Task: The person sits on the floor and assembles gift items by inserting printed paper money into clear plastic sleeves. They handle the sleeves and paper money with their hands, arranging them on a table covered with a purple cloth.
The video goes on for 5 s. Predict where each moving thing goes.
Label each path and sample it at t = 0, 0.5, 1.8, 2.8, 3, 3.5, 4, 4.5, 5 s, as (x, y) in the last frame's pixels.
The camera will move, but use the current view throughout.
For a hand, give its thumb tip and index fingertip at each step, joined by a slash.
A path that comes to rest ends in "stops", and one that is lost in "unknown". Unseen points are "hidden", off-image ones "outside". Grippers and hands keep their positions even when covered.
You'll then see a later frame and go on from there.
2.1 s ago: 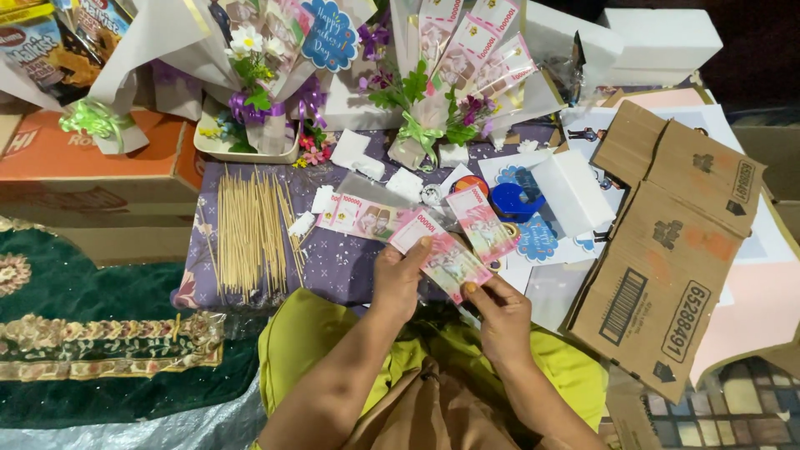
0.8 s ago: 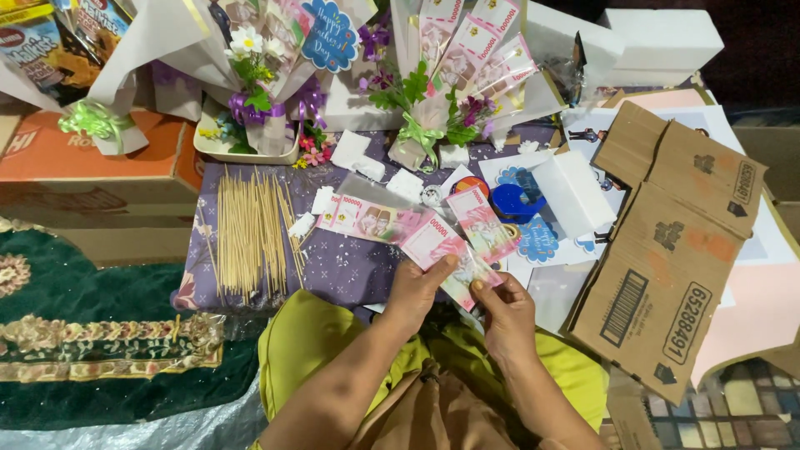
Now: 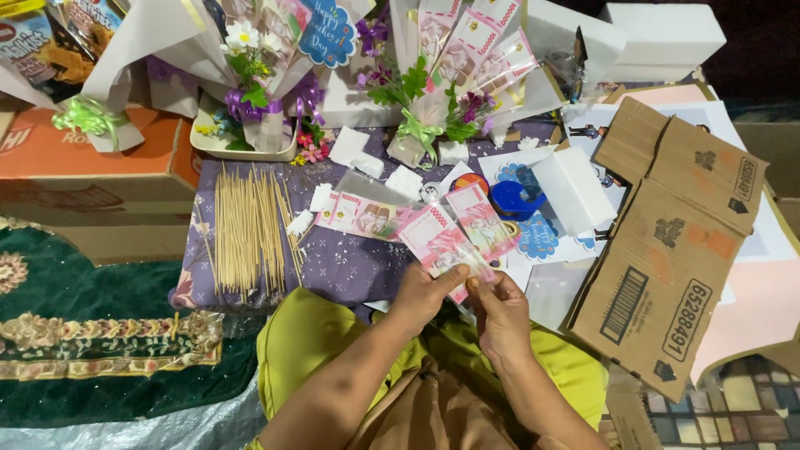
pink banknote in a clear sleeve: (445, 252) (426, 238) (435, 229) (429, 223) (433, 226) (429, 226) (416, 218) (419, 221) (460, 236)
left hand: (470, 268)/(465, 266) (438, 244)/(446, 250) (443, 252)/(449, 249) (430, 246)/(439, 239) (437, 249)/(447, 243) (437, 249)/(443, 244) (423, 231)/(432, 225) (430, 242)/(416, 221) (446, 253)/(387, 228)
right hand: (471, 277)/(482, 284) (480, 277)/(500, 258) (479, 283)/(483, 265) (462, 284)/(466, 270) (453, 278)/(447, 274) (445, 283)/(451, 280) (466, 281)/(476, 269) (472, 272)/(497, 240) (480, 266)/(516, 234)

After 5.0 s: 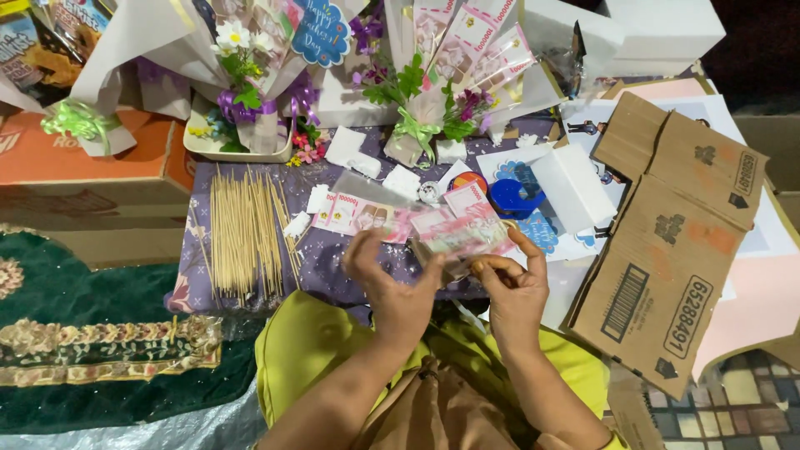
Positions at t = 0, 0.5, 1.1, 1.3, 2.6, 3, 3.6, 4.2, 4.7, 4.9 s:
pink banknote in a clear sleeve: (458, 235) (443, 229) (443, 230) (440, 229) (436, 237) (414, 214) (438, 234) (431, 245) (436, 219) (470, 246)
left hand: (443, 253)/(383, 228) (458, 257)/(456, 265) (443, 248)/(452, 260) (440, 249)/(445, 262) (437, 257)/(439, 267) (427, 237)/(428, 255) (450, 256)/(447, 267) (430, 239)/(426, 256) (436, 242)/(443, 250) (460, 278)/(465, 288)
right hand: (478, 265)/(514, 232) (469, 274)/(504, 231) (489, 266)/(509, 259) (475, 272)/(488, 263) (457, 271)/(460, 277) (459, 284)/(464, 276) (465, 268)/(455, 277) (459, 293)/(450, 299) (470, 299)/(460, 294) (528, 269)/(496, 273)

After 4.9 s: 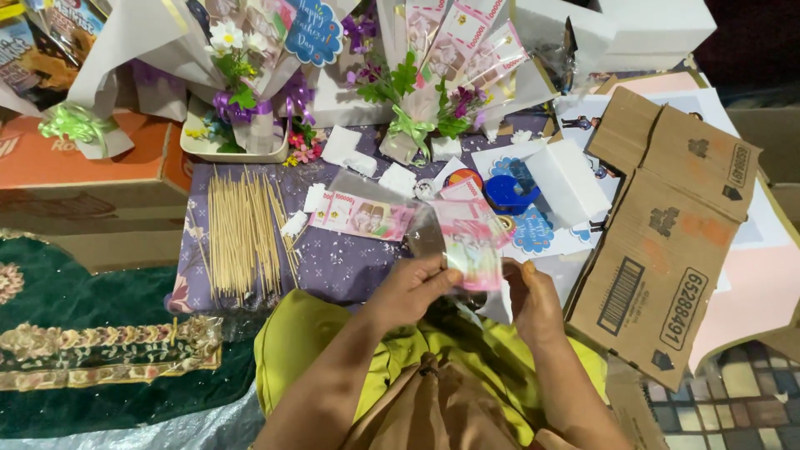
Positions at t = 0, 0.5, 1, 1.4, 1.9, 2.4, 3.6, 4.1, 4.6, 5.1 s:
pink banknote in a clear sleeve: (466, 244) (459, 248) (395, 208) (417, 215) (445, 230) (447, 234) (465, 217) (470, 225) stops
left hand: (457, 276)/(462, 286) (455, 266)/(457, 275) (396, 228)/(405, 230) (417, 233)/(426, 234) (439, 251)/(449, 250) (451, 247)/(455, 271) (468, 276)/(460, 269) (464, 276)/(456, 272) (473, 276)/(443, 217) (455, 268)/(421, 213)
right hand: (524, 266)/(493, 271) (479, 277)/(475, 276) (453, 325)/(471, 298) (475, 300)/(482, 292) (472, 289)/(481, 272) (476, 279)/(484, 276) (488, 264)/(494, 265) (488, 264)/(503, 266) (483, 270)/(488, 275) (478, 257)/(485, 266)

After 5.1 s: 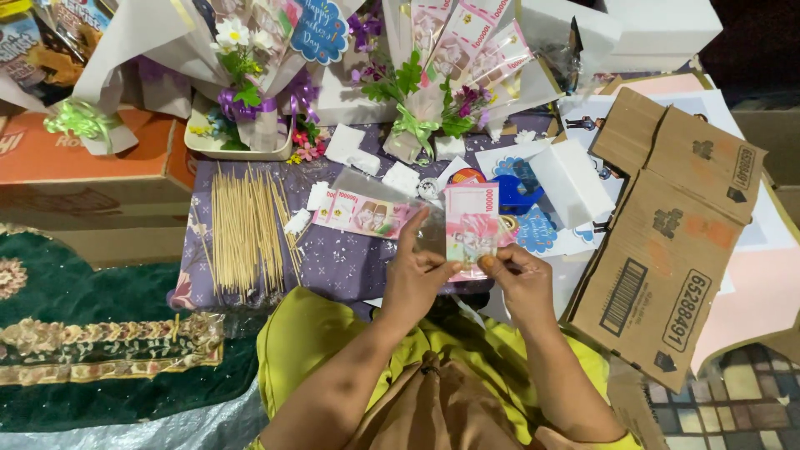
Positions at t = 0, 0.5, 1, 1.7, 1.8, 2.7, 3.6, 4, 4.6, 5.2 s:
pink banknote in a clear sleeve: (471, 230) (472, 213) (452, 209) stops
single pink banknote: (370, 216) (370, 216) (373, 205) (372, 199) (371, 204) (396, 215) (377, 220) (374, 216) (374, 221) (369, 224)
stack of clear plastic sleeves: (374, 190) (374, 190) (372, 193) (381, 193) (380, 197) (385, 210) (367, 209) (372, 209) (387, 206) (386, 206)
left hand: (456, 267)/(422, 212) (371, 241)/(378, 214) (385, 214)/(388, 212) (390, 210)/(383, 202) (397, 219)/(387, 218) (371, 197)/(374, 223) (374, 206)/(405, 203) (365, 200)/(407, 198) (374, 204)/(376, 207) (369, 211)/(350, 223)
right hand: (480, 257)/(486, 266) (520, 221)/(521, 213) (448, 322)/(434, 290) (440, 321)/(434, 304) (438, 318)/(433, 301) (440, 195)/(433, 195) (410, 258)/(410, 266) (410, 259)/(404, 258) (432, 245)/(432, 252) (420, 245)/(424, 245)

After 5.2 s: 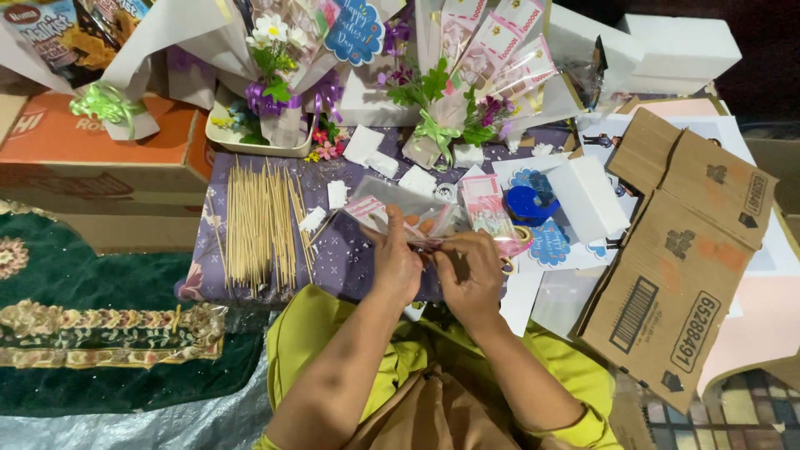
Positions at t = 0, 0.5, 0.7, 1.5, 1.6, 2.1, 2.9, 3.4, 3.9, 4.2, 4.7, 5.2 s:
single pink banknote: (392, 224) (392, 222) (393, 221) (401, 217) (404, 219) (403, 222) (403, 226) (462, 271) (470, 291) (497, 281) (494, 283) (528, 278)
stack of pink banknotes: (386, 222) (387, 221) (388, 220) (387, 217) (389, 218) (389, 221) (387, 220) (361, 198) (371, 208) stops
stack of clear plastic sleeves: (405, 207) (406, 206) (404, 205) (412, 203) (412, 202) (413, 206) (410, 206) (410, 211) (420, 215) (420, 215) (420, 215) (427, 214)
left hand: (385, 211)/(362, 222) (392, 215)/(367, 224) (397, 215)/(377, 220) (390, 219)/(385, 212) (395, 216)/(412, 206) (390, 212)/(423, 207) (388, 214)/(391, 211) (369, 199)/(362, 192) (447, 236)/(438, 190) (473, 285)/(462, 276) (462, 257)/(459, 254) (415, 231)/(428, 204)
right hand: (438, 248)/(442, 248) (434, 246)/(443, 244) (431, 247)/(432, 250) (420, 251)/(429, 246) (420, 247)/(422, 247) (440, 249)/(440, 252) (428, 253)/(435, 253) (488, 281)/(496, 288) (503, 295)/(509, 284) (532, 278)/(541, 274) (503, 289)/(525, 256) (554, 281)/(557, 261)

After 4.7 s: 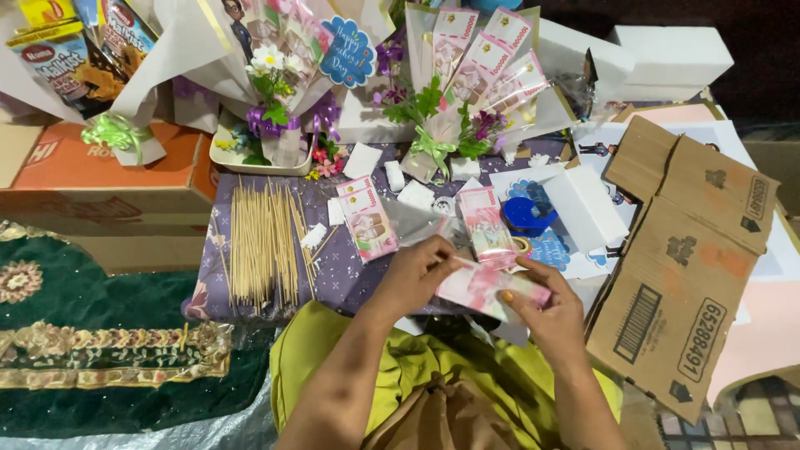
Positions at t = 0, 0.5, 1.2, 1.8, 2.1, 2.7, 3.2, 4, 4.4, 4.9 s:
single pink banknote: (491, 290) (526, 284) (536, 264) (511, 229) (496, 249) (480, 237) (490, 256) (483, 243) stops
stack of clear plastic sleeves: (416, 224) (423, 224) (422, 208) (443, 228) (438, 233) (431, 245) (447, 253) (366, 241) stops
single clear plastic sleeve: hidden hidden hidden hidden hidden hidden hidden (564, 227) (483, 248) (435, 227)
left hand: (459, 265)/(456, 262) (413, 241)/(425, 215) (417, 225)/(425, 211) (461, 244)/(469, 237) (466, 247)/(474, 237) (474, 249)/(482, 241) (455, 247)/(468, 210) (396, 233)/(405, 192) (486, 274)/(475, 238) (449, 241)/(450, 241)
right hand: (501, 296)/(522, 262) (551, 286)/(553, 267) (555, 297)/(555, 282) (506, 257)/(517, 256) (503, 258)/(505, 254) (480, 246)/(486, 245) (469, 272)/(486, 267) (605, 244)/(608, 238) (531, 251)/(534, 246) (483, 261)/(487, 259)

